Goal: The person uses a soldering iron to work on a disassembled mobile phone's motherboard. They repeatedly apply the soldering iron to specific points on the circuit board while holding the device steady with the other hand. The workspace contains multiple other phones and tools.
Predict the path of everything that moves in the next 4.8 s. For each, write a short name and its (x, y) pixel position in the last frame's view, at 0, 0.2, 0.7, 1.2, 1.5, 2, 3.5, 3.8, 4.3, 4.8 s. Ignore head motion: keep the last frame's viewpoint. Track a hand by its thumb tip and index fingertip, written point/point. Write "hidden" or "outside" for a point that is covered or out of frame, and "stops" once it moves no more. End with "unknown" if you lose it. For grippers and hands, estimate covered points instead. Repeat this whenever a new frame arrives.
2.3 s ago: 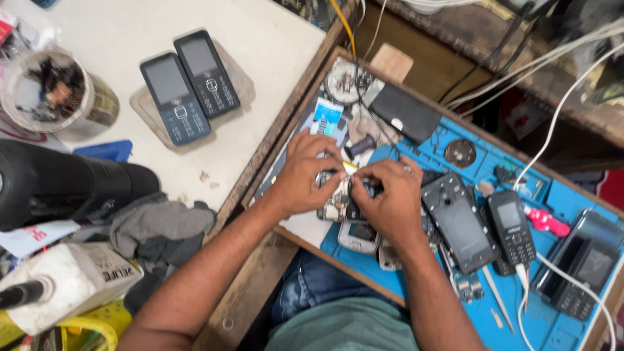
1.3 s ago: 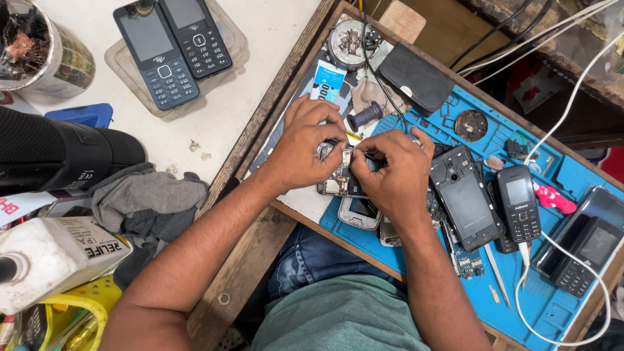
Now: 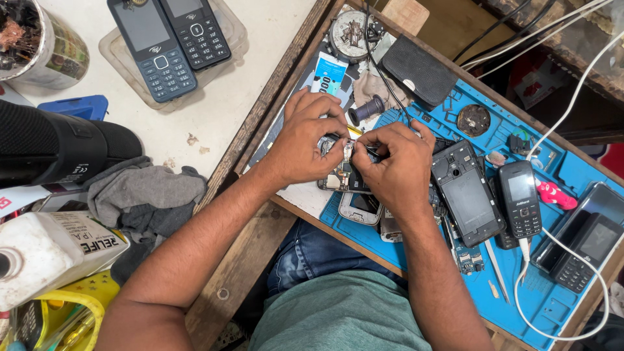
thin black cable with bare wire tips: (387, 84) (387, 85) (387, 86) (388, 88) (387, 88) (387, 88) (393, 91) (402, 97) (398, 88) (399, 88)

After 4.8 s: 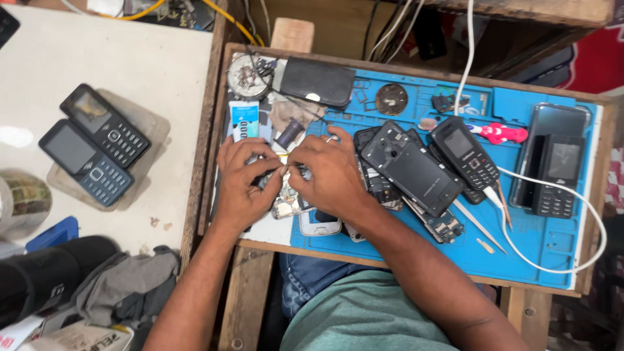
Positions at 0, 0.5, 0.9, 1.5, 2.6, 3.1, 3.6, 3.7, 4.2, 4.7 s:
thin black cable with bare wire tips: (302, 106) (293, 106) (290, 108) (290, 111) (292, 113) stops

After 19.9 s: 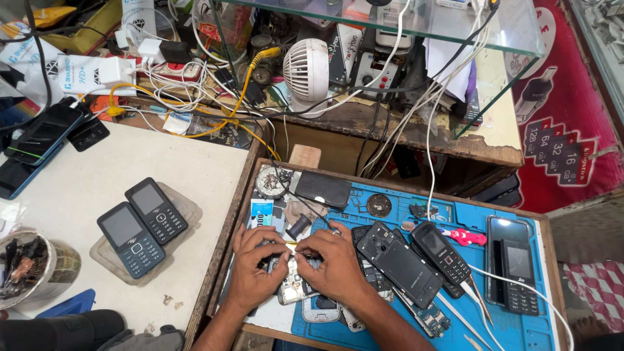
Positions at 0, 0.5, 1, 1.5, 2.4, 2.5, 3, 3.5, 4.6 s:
left hand: (287, 258)/(288, 252) (288, 257)/(289, 253) (290, 257)/(291, 253) (292, 253)/(288, 252) (289, 252)/(284, 250) (289, 251)/(283, 249) (280, 244)/(277, 241) (281, 260)/(280, 252) (284, 260)/(285, 255)

